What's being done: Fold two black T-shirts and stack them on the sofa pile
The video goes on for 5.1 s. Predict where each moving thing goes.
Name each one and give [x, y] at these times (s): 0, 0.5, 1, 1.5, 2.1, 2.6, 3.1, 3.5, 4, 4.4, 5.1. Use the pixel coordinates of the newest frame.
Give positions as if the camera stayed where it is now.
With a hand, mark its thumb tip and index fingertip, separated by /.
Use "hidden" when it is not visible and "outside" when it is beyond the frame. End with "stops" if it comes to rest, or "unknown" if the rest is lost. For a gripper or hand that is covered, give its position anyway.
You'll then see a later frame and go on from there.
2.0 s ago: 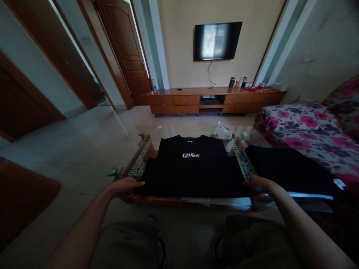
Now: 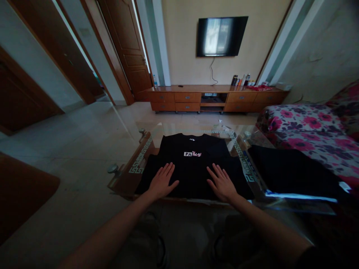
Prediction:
black T-shirt with chest logo: [194, 167] [194, 167] [194, 167] [194, 167] [191, 166] [190, 162] [191, 161] [195, 184] [195, 188] [195, 190] [194, 184]
left hand: [177, 181]/[175, 166] [160, 176]/[158, 166] [163, 165]/[160, 156] [159, 164]/[155, 156] [162, 146]/[157, 142] [166, 138]/[162, 135] [163, 135]/[163, 134] [146, 166]/[147, 164] [142, 182]/[144, 181] [140, 188]/[144, 186] [170, 209]/[171, 195]
right hand: [210, 180]/[209, 168] [227, 179]/[232, 167] [223, 166]/[230, 157] [226, 165]/[234, 157] [224, 147]/[229, 144] [220, 142]/[225, 139] [224, 138]/[224, 139] [244, 167]/[243, 166] unknown

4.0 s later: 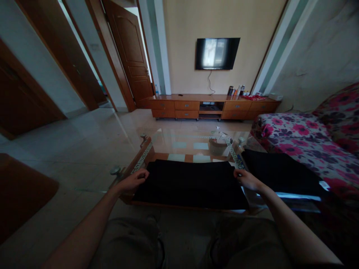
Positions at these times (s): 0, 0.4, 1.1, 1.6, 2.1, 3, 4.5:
left hand: [144, 181]/[146, 180] [142, 186]/[145, 185] [169, 204]/[170, 192] [170, 199]/[167, 197] [189, 166]/[189, 160] [176, 171]/[172, 160] [182, 179]/[186, 168]

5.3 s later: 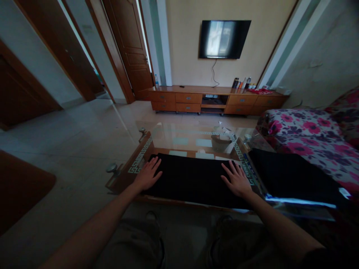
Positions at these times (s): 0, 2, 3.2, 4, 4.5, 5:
black T-shirt with chest logo: [194, 180] [193, 180] hidden [208, 179] [207, 181] [205, 182]
left hand: [161, 172]/[161, 161] [166, 162]/[165, 160] unknown
right hand: [223, 176]/[224, 165] [198, 168]/[197, 164] unknown

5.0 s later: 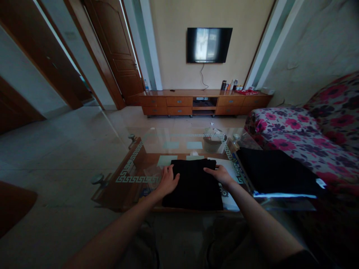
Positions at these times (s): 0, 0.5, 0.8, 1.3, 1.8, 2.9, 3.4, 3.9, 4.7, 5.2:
black T-shirt with chest logo: [194, 185] [195, 178] [193, 159] [195, 182] [193, 183] [193, 183] [196, 184] [205, 173] [250, 173] [283, 173]
left hand: [177, 174]/[174, 166] [177, 165]/[177, 163] [168, 172]/[172, 167] [178, 180]/[184, 176] [183, 168]/[178, 158] [179, 186]/[177, 173] [175, 188]/[170, 175] [169, 180]/[168, 172] [171, 184]/[170, 183] [173, 185]/[171, 181]
right hand: [205, 169]/[208, 169] [211, 162]/[210, 160] [219, 172]/[213, 164] [207, 167]/[202, 164] [194, 167]/[198, 158] [209, 182]/[216, 173] [210, 182]/[213, 185] [217, 154]/[219, 156] unknown

